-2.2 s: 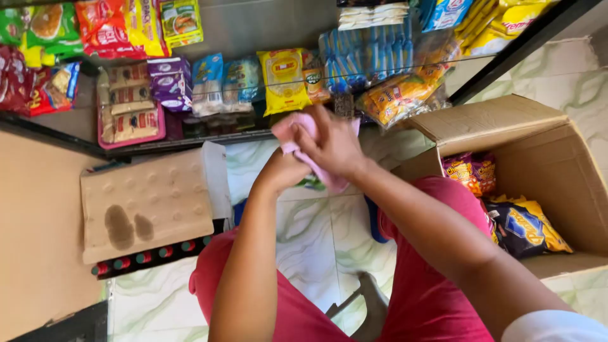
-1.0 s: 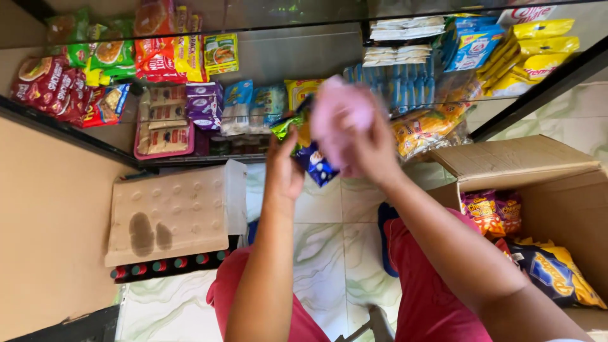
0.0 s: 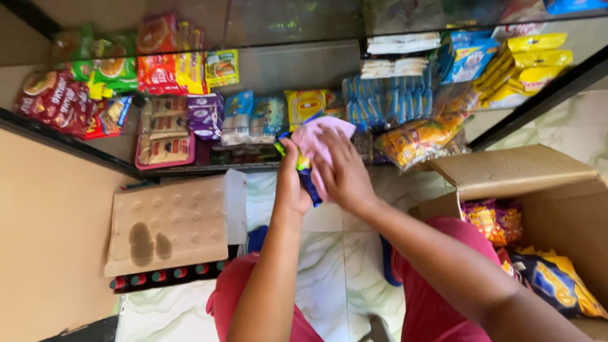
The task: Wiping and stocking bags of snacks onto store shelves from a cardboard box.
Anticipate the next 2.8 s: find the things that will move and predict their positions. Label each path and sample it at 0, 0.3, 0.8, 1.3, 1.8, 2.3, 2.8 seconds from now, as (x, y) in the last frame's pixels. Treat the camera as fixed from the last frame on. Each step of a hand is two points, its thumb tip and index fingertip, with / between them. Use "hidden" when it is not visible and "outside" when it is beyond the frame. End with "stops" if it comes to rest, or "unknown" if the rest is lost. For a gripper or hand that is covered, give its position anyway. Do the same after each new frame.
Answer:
pink cloth: (319, 143) (361, 145) (391, 155) outside outside outside outside
blue and green fish crackers bag: (302, 163) (293, 146) (327, 134) outside outside outside outside
left hand: (284, 141)/(309, 132) (247, 139)/(279, 124) (310, 137)/(291, 126) outside outside outside outside
right hand: (319, 160)/(320, 134) (362, 119)/(361, 112) (379, 135)/(383, 117) outside outside outside outside

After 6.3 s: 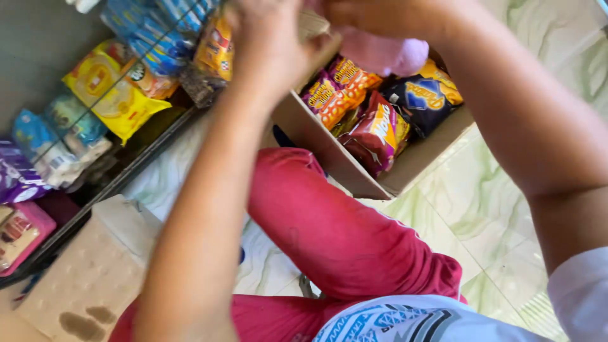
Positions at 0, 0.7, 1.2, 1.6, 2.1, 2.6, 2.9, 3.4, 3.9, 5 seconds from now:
pink cloth: (382, 52) (382, 95) (330, 45) (112, 133) (131, 218) (133, 168) (142, 129) (149, 95) (115, 161) outside
red Nova chips bag: (376, 133) (360, 106) (287, 86) (85, 179) (130, 236) (143, 219) (127, 224) (148, 214) (146, 208) outside
left hand: (325, 37)/outside (367, 84)/(358, 83) (268, 58)/(266, 37) (146, 161)/(110, 130) (167, 217)/(135, 176) (190, 230)/(156, 180) (160, 224)/(124, 190) (176, 225)/(143, 189) (187, 217)/(146, 176) outside
right hand: (335, 29)/(334, 16) (374, 90)/(375, 68) (309, 18)/outside (128, 133)/(95, 90) (109, 218)/(78, 203) (87, 152)/(78, 139) (123, 111)/(116, 99) (115, 68)/(125, 79) (98, 156)/(103, 147) outside

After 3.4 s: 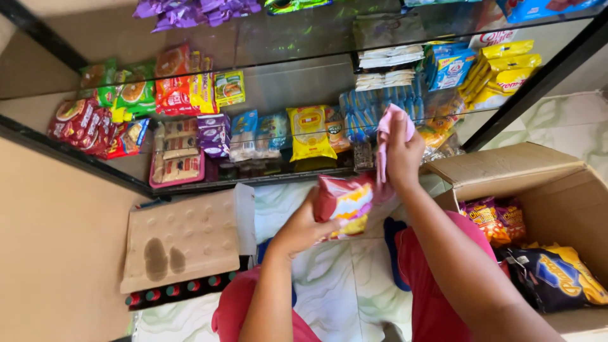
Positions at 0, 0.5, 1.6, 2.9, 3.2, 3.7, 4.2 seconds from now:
pink cloth: (389, 143) (351, 161) (384, 84) (506, 196) (530, 262) (493, 274) (534, 196)
red Nova chips bag: (344, 204) (345, 200) (322, 30) hidden hidden hidden hidden
red Nova chips bag: (494, 272) (494, 272) (494, 272) (494, 272) (494, 272) (476, 284) (521, 220)
left hand: (343, 226)/(336, 188) (353, 227)/(344, 183) (309, 32)/(276, 24) unknown
right hand: (394, 119)/(382, 127) (352, 152)/(348, 150) (359, 59)/(369, 23) (482, 183)/(488, 162) (503, 221)/(512, 213) (485, 255)/(491, 236) (540, 193)/(547, 187)

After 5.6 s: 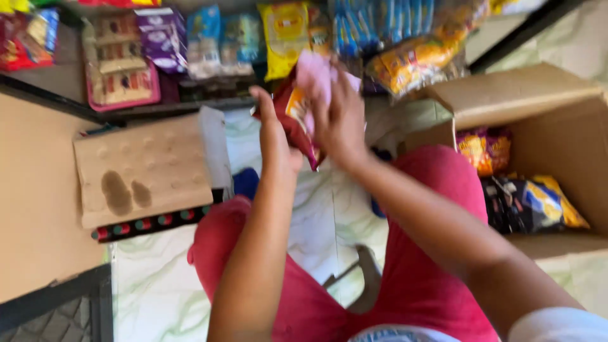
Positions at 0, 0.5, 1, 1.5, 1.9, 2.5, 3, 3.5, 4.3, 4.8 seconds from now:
pink cloth: (318, 81) (315, 73) (352, 76) (325, 87) (351, 71) (398, 93) outside outside outside outside
red Nova chips bag: (295, 114) (286, 100) (278, 96) (319, 144) (324, 132) (325, 76) outside outside outside outside
left hand: (253, 93)/(292, 81) (237, 97)/(274, 80) (274, 90)/(265, 71) (331, 135)/(329, 109) (322, 133)/(321, 98) (270, 80)/(270, 60) outside outside outside outside
right hand: (316, 95)/(324, 69) (314, 73)/(319, 51) (343, 83)/(339, 72) (324, 81)/(333, 85) (368, 53)/(353, 69) (381, 91)/(385, 52) outside outside outside outside

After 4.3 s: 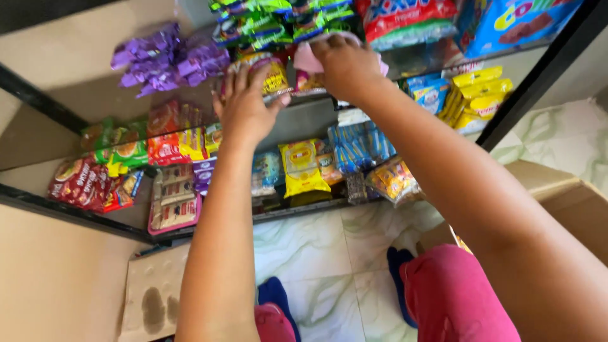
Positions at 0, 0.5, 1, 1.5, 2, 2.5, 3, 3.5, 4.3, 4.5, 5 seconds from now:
pink cloth: (318, 55) (339, 42) (507, 215) (490, 244) (476, 293) (583, 245) (402, 206) (355, 181) (292, 215) (290, 220) (337, 183)
red Nova chips bag: (260, 76) (236, 108) stops
red Nova chips bag: hidden (503, 298) (503, 298) (503, 298) (504, 294) (585, 250) (447, 195) (288, 226) (272, 246) (269, 250) (287, 251)
left hand: (287, 102)/(268, 65) (315, 106)/(284, 56) (482, 194)/(489, 164) (476, 232)/(474, 227) (476, 267)/(473, 260) (539, 262)/(528, 234) (412, 212)/(407, 184) (309, 229)/(295, 199) (323, 246)/(299, 204) (328, 251)/(308, 212) (318, 243)/(310, 216)
right hand: (317, 80)/(311, 45) (363, 55)/(350, 25) (493, 183)/(495, 175) (491, 232)/(496, 226) (491, 295)/(482, 287) (568, 251)/(560, 226) (400, 208)/(402, 171) (349, 164)/(357, 153) (289, 210)/(294, 204) (283, 216)/(289, 207) (345, 156)/(344, 169)

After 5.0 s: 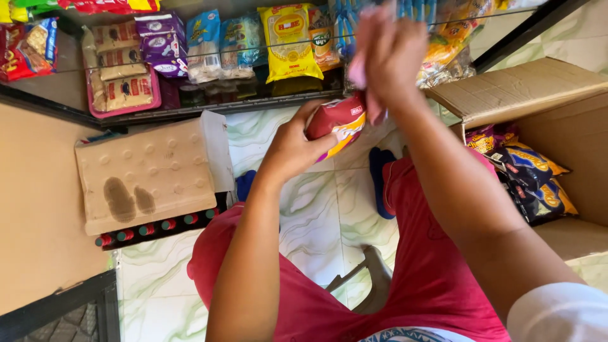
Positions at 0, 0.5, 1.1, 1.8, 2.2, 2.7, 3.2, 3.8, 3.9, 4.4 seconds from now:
pink cloth: (367, 62) (331, 80) (386, 48) (346, 32) (330, 45) (383, 93) outside outside outside outside
red Nova chips bag: (338, 123) (340, 123) (305, 108) (279, 94) (302, 86) (310, 83) outside outside outside outside
left hand: (338, 136)/(327, 103) (348, 137)/(336, 97) (317, 105)/(306, 89) (259, 90)/(270, 80) (296, 85)/(291, 68) (287, 80)/(272, 77) outside outside outside outside
right hand: (388, 18)/(379, 42) (337, 59)/(346, 83) (422, 0)/(398, 22) (351, 40)/(351, 24) (334, 63)/(328, 35) (359, 109)/(358, 87) outside outside outside outside

